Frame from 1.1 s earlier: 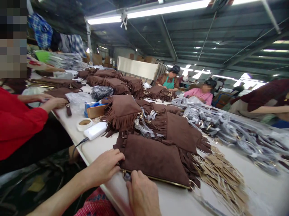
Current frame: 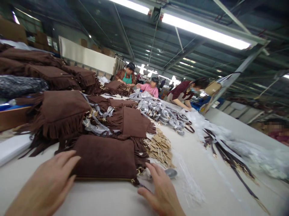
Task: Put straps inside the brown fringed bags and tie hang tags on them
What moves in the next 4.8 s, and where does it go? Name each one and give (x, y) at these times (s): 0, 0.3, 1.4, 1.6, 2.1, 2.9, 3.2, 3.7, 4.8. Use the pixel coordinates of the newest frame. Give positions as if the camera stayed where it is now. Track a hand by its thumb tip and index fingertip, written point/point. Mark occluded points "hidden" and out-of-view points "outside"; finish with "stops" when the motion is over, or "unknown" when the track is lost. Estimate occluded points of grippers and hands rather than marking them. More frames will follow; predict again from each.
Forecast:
brown fringed bag: (105, 158) (90, 159) (93, 158) (96, 158) (94, 157) (94, 157) (94, 157) (94, 157) (98, 156)
brown paper hang tag with string: hidden hidden hidden (168, 151) (156, 150) (142, 157) (143, 157) (148, 161) (161, 183)
left hand: (82, 176)/(92, 161) (134, 180)/(140, 171) (129, 178)/(139, 168) (130, 178)/(140, 169) (151, 161)/(155, 155) (140, 153)/(143, 149) (143, 153)/(146, 155) (149, 150)/(145, 157) (134, 165)/(139, 168)
right hand: (142, 188)/(144, 169) (146, 185)/(142, 179) (164, 148)/(165, 153) (170, 140)/(170, 145) (159, 141)/(160, 144) (157, 141)/(157, 143) (154, 143)/(154, 147) (147, 150)/(147, 151) (142, 159)/(145, 165)

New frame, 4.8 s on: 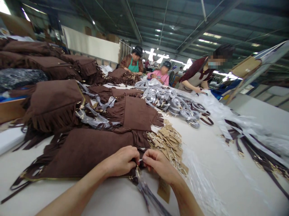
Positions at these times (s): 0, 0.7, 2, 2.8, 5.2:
brown fringed bag: (90, 152) (91, 152) (89, 152) (82, 153) (82, 153)
brown paper hang tag with string: (164, 190) (164, 190) (163, 192) (150, 185) hidden
left hand: (133, 164)/(138, 167) (132, 164)/(137, 168) (130, 167)/(136, 167) (132, 149)/(132, 150) unknown
right hand: (142, 158)/(145, 165) (142, 165)/(142, 170) (139, 167)/(139, 171) (135, 158)/(136, 162) unknown

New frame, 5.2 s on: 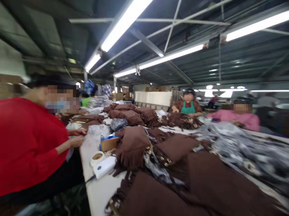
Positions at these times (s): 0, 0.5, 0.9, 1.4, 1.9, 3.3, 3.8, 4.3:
brown fringed bag: (151, 198) (151, 198) (151, 198) (151, 198) (151, 198) hidden (136, 113) hidden

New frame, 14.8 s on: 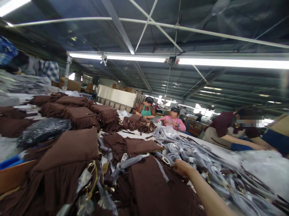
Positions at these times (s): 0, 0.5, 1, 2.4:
coiled plastic-wrapped strap: (174, 160) (186, 143) outside hidden
right hand: (171, 163)/(172, 163) (193, 141)/(192, 144) unknown

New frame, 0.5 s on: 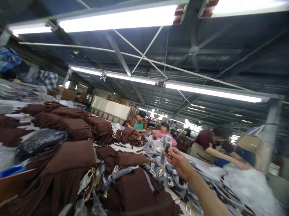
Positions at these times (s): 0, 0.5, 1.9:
coiled plastic-wrapped strap: (164, 153) outside outside
right hand: (168, 151)/(169, 154) outside outside

